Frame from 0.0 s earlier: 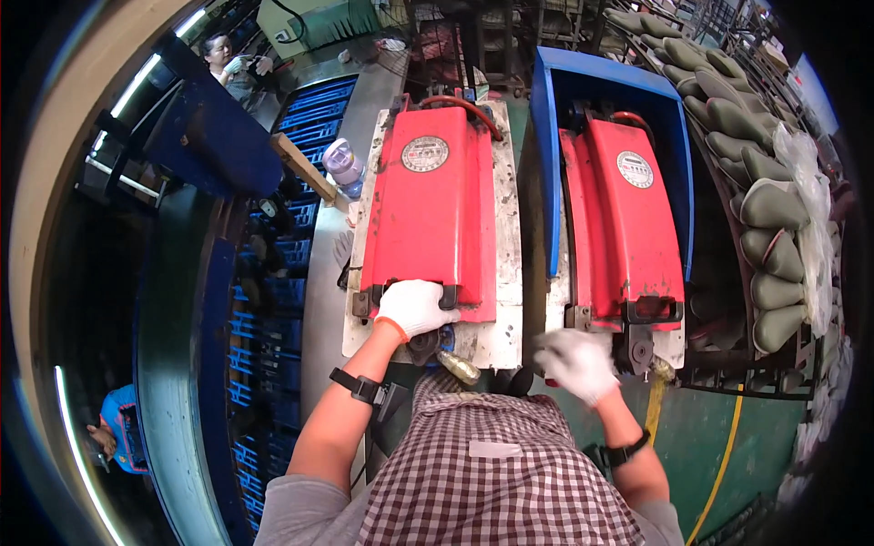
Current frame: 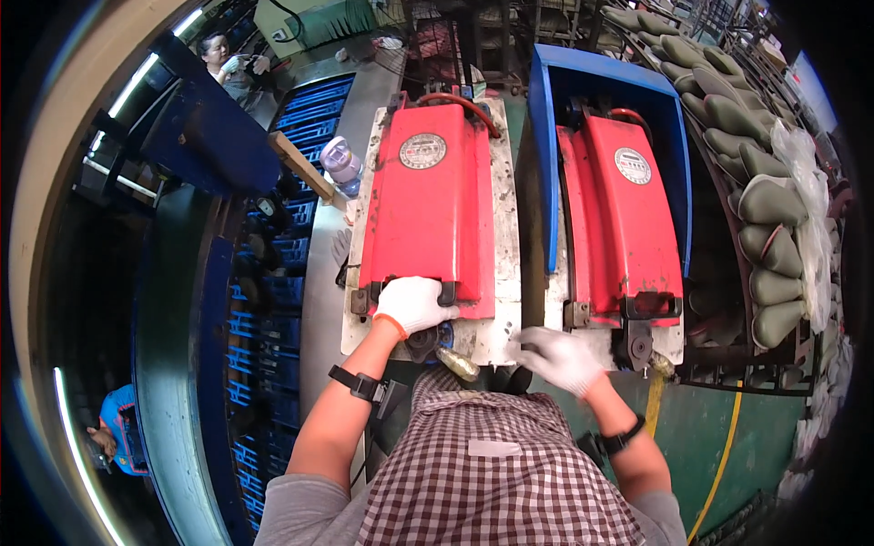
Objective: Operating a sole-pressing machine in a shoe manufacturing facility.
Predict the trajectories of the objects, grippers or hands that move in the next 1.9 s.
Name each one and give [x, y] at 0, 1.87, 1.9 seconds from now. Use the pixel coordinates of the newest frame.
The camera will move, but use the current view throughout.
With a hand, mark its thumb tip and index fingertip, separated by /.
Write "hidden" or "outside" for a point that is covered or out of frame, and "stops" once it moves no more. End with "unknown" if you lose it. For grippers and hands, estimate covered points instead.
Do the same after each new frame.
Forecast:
red press lid: [429, 209] [374, 150] [374, 142]
left hand: [458, 315]/[428, 303] [372, 189]/[352, 123] [374, 192]/[354, 125]
right hand: [523, 355]/[524, 343] [411, 252]/[435, 211] [409, 253]/[431, 209]

